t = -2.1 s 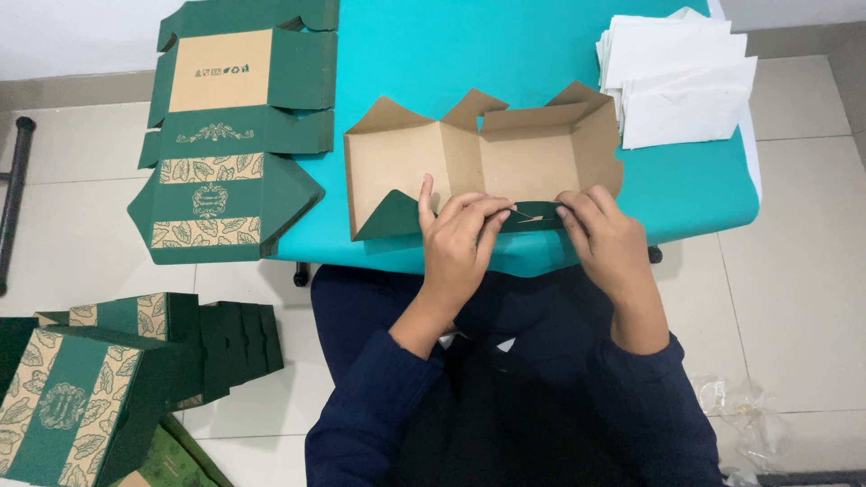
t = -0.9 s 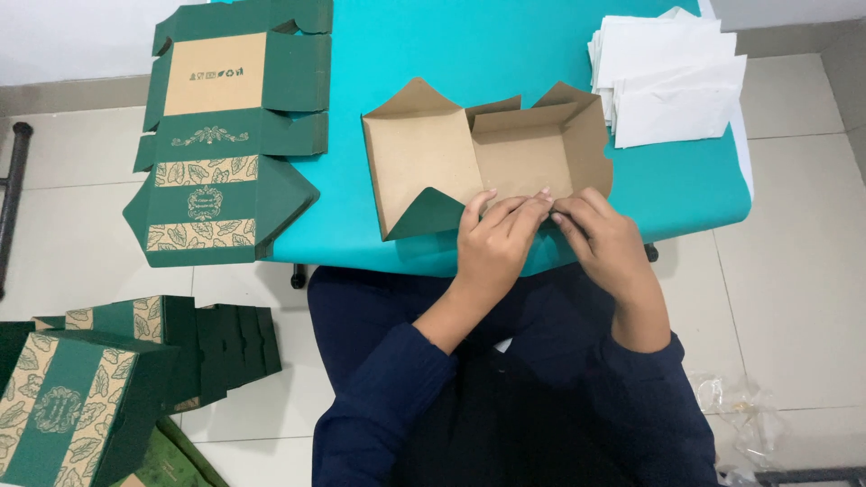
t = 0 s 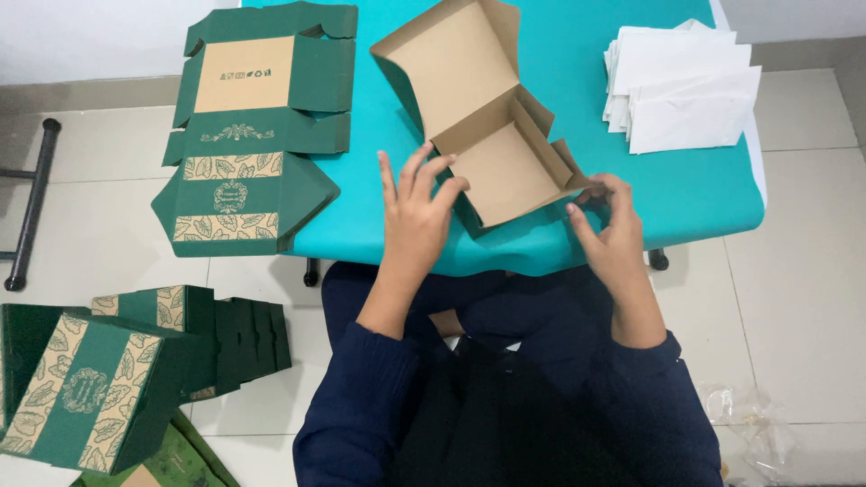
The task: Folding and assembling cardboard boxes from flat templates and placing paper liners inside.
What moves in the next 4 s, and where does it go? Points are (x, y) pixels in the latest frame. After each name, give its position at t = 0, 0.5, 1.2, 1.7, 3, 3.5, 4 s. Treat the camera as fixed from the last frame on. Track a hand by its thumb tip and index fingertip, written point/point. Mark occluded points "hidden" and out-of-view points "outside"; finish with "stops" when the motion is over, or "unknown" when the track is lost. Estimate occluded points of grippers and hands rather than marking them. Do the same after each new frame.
green cardboard box with leaf pattern: (480, 122) (484, 108) (496, 108) (497, 107) (493, 109) (492, 109) (506, 114)
left hand: (457, 184)/(463, 183) (498, 223)/(479, 171) (480, 195)/(474, 190) (482, 197)/(474, 192) (468, 192)/(463, 185) (484, 192)/(476, 189) (415, 113)/(407, 94)
right hand: (571, 208)/(591, 179) (527, 204)/(522, 181) (521, 161)/(517, 154) (509, 168)/(502, 159) (503, 182)/(491, 171) (507, 177)/(492, 171) (567, 143)/(555, 149)

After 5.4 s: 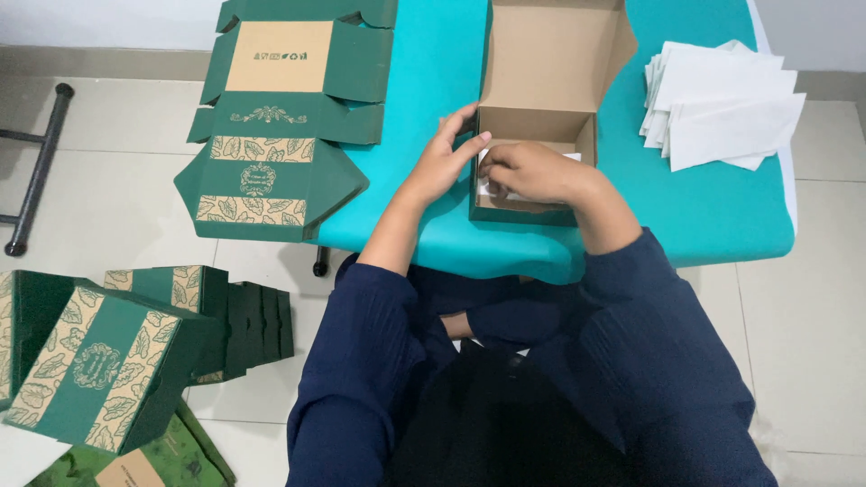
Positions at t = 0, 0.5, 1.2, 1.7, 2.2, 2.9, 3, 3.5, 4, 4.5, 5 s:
green cardboard box with leaf pattern: (544, 115) (539, 120) (547, 123) (547, 149) (548, 145) (549, 170) (548, 174) stops
left hand: (490, 138)/(480, 107) (479, 125)/(475, 101) (484, 138)/(480, 106) (500, 136)/(475, 83) (497, 110)/(486, 88) (488, 148)/(480, 103) (484, 148)/(480, 108) (475, 151)/(483, 115) (473, 157)/(482, 115) (469, 161)/(478, 114) (483, 165)/(485, 106)
right hand: (495, 171)/(494, 177) (681, 34)/(675, 24) (637, 54)/(641, 40) (628, 141)/(630, 122) (622, 127)/(624, 93) (623, 162)/(617, 134) (622, 166)/(617, 136) (621, 160)/(612, 140) (608, 166)/(605, 145) (599, 165)/(605, 145) (600, 184)/(608, 146)

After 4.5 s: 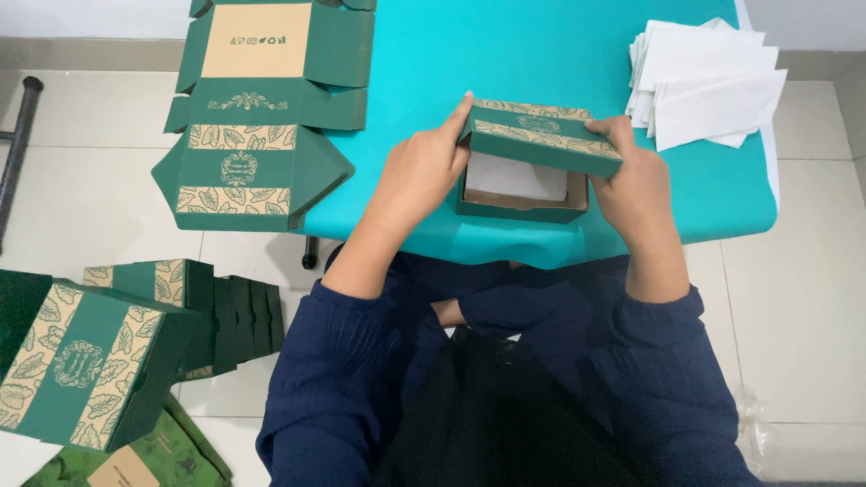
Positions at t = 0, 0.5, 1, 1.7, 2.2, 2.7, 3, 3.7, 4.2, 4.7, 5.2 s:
green cardboard box with leaf pattern: (532, 157) (535, 159) (542, 159) (546, 156) (543, 151) outside outside outside stops
left hand: (456, 146)/(465, 97) (470, 150)/(471, 89) (467, 150)/(473, 89) (469, 202)/(474, 132) (489, 213)/(498, 189) (477, 184)/(457, 133) (482, 185)/(462, 147) (478, 180)/(474, 159) (263, 206)/(229, 168) (259, 233)/(241, 195) (265, 215)/(236, 177)
right hand: (586, 147)/(591, 127) (587, 167)/(595, 128) (592, 164)/(598, 129) (596, 190)/(596, 131) (582, 212)/(571, 192) (526, 103)/(512, 73) outside outside (335, 187)/(296, 149) (311, 183)/(296, 179) (283, 151)/(282, 149)

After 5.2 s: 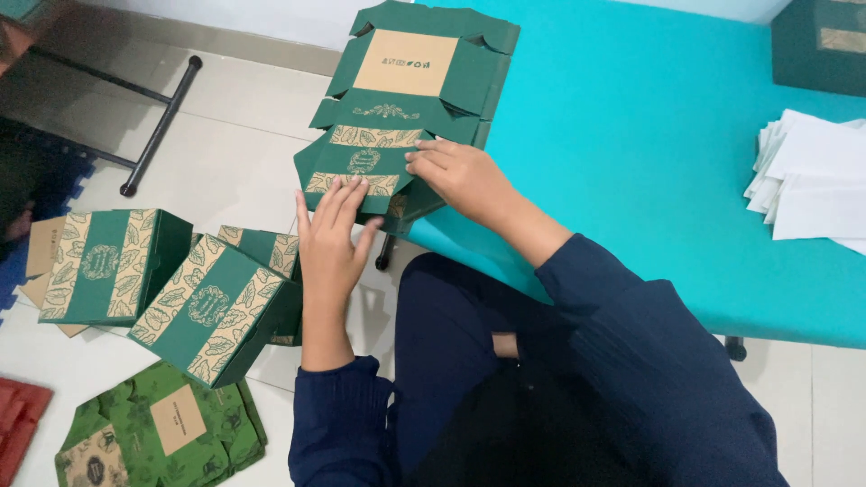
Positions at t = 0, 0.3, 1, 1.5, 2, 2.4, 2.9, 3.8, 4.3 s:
flat green and brown box template: (390, 111) (406, 95) (633, 181) (655, 191) (640, 174) (634, 157) (636, 162) (640, 158) (625, 195)
left hand: (381, 217)/(368, 181) (371, 179)/(348, 157) (521, 276)/(509, 235) (567, 305)/(561, 272) (549, 255)/(558, 244) (570, 226)/(573, 201) (596, 300)/(607, 237) (581, 297)/(607, 236) (559, 293)/(573, 244)
right hand: (414, 167)/(412, 166) (438, 113)/(430, 105) (723, 59)/(729, 33) (637, 314)/(627, 239) (600, 280)/(599, 256) (659, 225)/(654, 202) (608, 261)/(620, 225) (659, 276)/(664, 244) (641, 309)/(639, 269)

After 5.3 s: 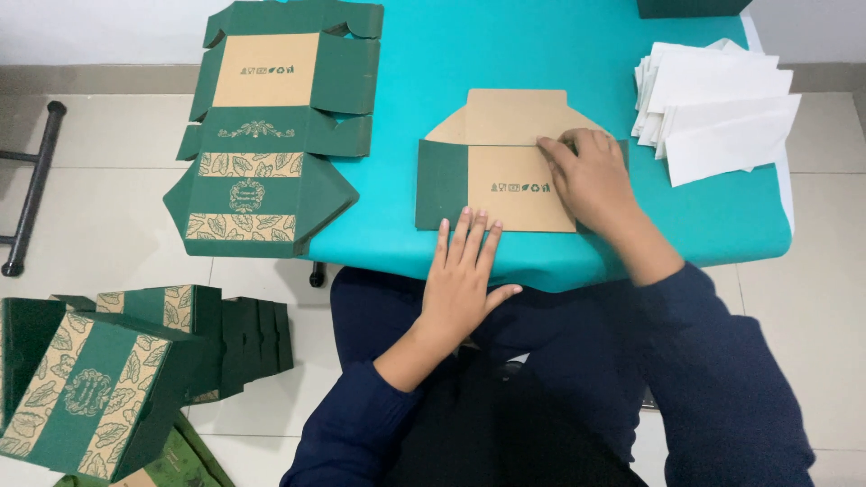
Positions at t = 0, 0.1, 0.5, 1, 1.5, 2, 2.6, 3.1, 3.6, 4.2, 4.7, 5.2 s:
flat green and brown box template: (518, 165) (519, 166) (518, 166) (518, 167) (519, 167) (519, 189) (534, 191) (547, 192) (525, 174) (527, 176) (519, 174) (519, 172)
left hand: (523, 287)/(499, 223) (525, 288)/(501, 225) (516, 286)/(496, 226) (523, 293)/(497, 229) (519, 293)/(499, 231) (471, 265)/(435, 192) (470, 260)/(439, 211) (447, 221)/(420, 191) (500, 255)/(477, 214) (506, 303)/(506, 243) (507, 300)/(499, 243) (512, 304)/(499, 241)
right hand: (552, 163)/(543, 143) (554, 167)/(544, 147) (520, 208)/(507, 192) (557, 241)/(556, 226) (519, 252)/(512, 231) (539, 269)/(542, 235) (564, 259)/(579, 225) (564, 281)/(578, 252) (530, 254)/(539, 218) (540, 266)/(536, 237) (531, 264)/(524, 240) (614, 183)/(647, 150)

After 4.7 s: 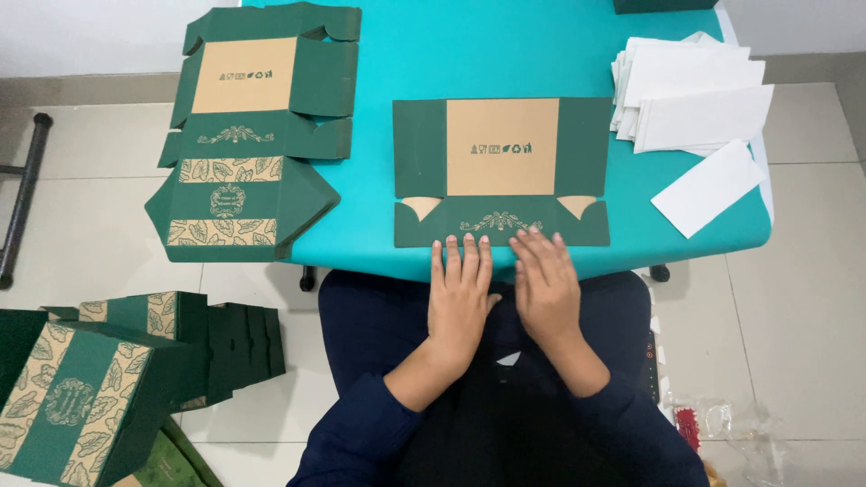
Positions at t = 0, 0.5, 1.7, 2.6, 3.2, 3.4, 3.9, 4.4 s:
flat green and brown box template: (501, 172) (501, 169) (451, 195) (460, 177) (463, 177) (465, 177) (463, 172) (466, 178)
left hand: (495, 298)/(483, 241) (500, 302)/(483, 239) (345, 273)/(353, 248) (325, 233)/(324, 217) (363, 254)/(356, 228) (366, 257)/(359, 229) (366, 262)/(361, 225) (381, 265)/(377, 228)
right hand: (514, 261)/(507, 237) (595, 178)/(626, 144) (433, 288)/(433, 239) (398, 282)/(388, 242) (368, 266)/(361, 238) (374, 276)/(372, 247) (433, 222)/(431, 174) (390, 251)/(380, 233)

